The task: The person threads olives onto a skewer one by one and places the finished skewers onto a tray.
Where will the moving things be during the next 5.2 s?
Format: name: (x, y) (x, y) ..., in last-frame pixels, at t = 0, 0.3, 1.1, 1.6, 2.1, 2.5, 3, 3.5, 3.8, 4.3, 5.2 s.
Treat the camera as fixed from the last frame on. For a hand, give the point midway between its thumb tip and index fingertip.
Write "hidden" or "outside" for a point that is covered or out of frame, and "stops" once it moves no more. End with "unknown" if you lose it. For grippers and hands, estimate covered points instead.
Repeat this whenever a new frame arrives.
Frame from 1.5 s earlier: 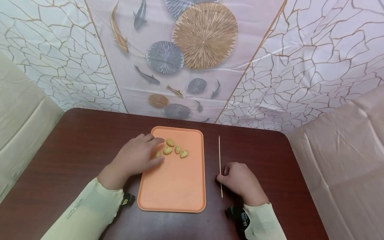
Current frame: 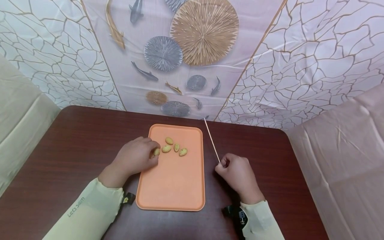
thin wooden skewer: (215, 149) (210, 145) (191, 152) (184, 155) (183, 155) (182, 154) (181, 153) stops
green olive: (157, 152) (158, 148) (155, 134) (155, 132) (157, 132) (157, 133) (157, 133) (158, 134) (160, 136) (164, 139) (175, 146)
left hand: (160, 153) (163, 147) (161, 134) (160, 132) (162, 133) (162, 134) (162, 135) (164, 135) (165, 137) (169, 140) (179, 147)
right hand: (226, 167) (220, 162) (208, 165) (203, 169) (203, 169) (202, 169) (202, 168) (202, 168) (201, 167) (199, 167) (198, 166)

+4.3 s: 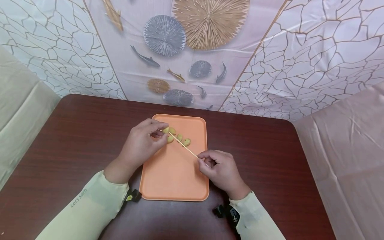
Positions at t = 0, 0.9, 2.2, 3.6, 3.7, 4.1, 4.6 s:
thin wooden skewer: (182, 144) (183, 143) (182, 142) (182, 142) (182, 142) (181, 141) (192, 132)
green olive: (166, 130) (177, 137) (189, 150) (192, 153) (192, 153) (191, 152) (201, 143)
left hand: (171, 131) (182, 139) (195, 151) (198, 154) (198, 153) (196, 153) (190, 146)
right hand: (203, 159) (201, 158) (202, 158) (201, 158) (201, 158) (201, 158) (209, 149)

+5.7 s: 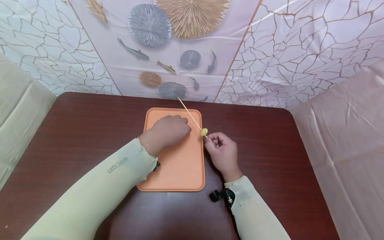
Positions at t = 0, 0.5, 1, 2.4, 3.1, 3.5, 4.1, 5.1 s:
thin wooden skewer: (195, 121) (195, 122) (194, 122) (178, 130) (178, 131) (178, 131) (178, 131) (181, 132)
green olive: (204, 132) (203, 132) (203, 133) (192, 141) stops
green olive: hidden hidden (181, 128) (153, 111) (155, 114) (155, 115) (161, 119) (168, 122)
left hand: (186, 133) (184, 134) (187, 128) (159, 110) (161, 113) (161, 114) (167, 119) (175, 123)
right hand: (210, 139) (211, 139) (209, 140) (202, 146) stops

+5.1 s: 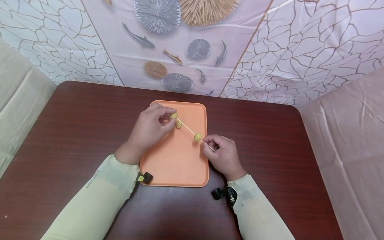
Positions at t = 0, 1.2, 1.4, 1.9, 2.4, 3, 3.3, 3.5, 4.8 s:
green olive: (173, 116) (182, 121) (183, 122) (186, 125) (188, 127) (191, 129) stops
left hand: (179, 117) (187, 122) (189, 123) (192, 126) (194, 128) (197, 130) stops

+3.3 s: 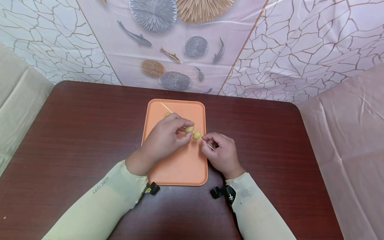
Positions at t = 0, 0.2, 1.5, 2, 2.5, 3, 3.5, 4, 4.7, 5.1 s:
thin wooden skewer: (187, 125) (187, 126) (188, 124) (189, 122) (194, 114) (194, 114) (194, 113) (193, 114) (188, 122) (184, 122)
green olive: (196, 136) (196, 136) (197, 133) (198, 131) (203, 127) (203, 127) (204, 127) (203, 127) (197, 132) (195, 134)
green olive: (190, 129) (190, 129) (191, 127) (192, 125) (197, 120) (198, 120) (198, 120) (197, 120) (191, 126) (188, 128)
green olive: (177, 123) (177, 123) (177, 123) (177, 123) (177, 123) (178, 122) (180, 119) (174, 113) (162, 105) (157, 99)
left hand: (196, 130) (196, 130) (196, 129) (190, 115) (181, 113) (179, 126) (185, 119) (181, 115) (165, 107) (161, 100)
right hand: (206, 141) (206, 141) (206, 139) (207, 137) (211, 134) (212, 134) (211, 134) (210, 134) (206, 137) (205, 139)

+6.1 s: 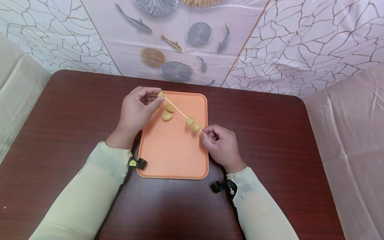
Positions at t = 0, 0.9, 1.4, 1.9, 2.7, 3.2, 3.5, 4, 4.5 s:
green olive: (160, 95) (164, 98) (165, 99) (169, 102) (173, 105) (175, 107) (177, 108) (180, 110) (182, 112)
left hand: (166, 95) (169, 98) (171, 99) (174, 102) (178, 106) (181, 108) (183, 109) (185, 112) (187, 113)

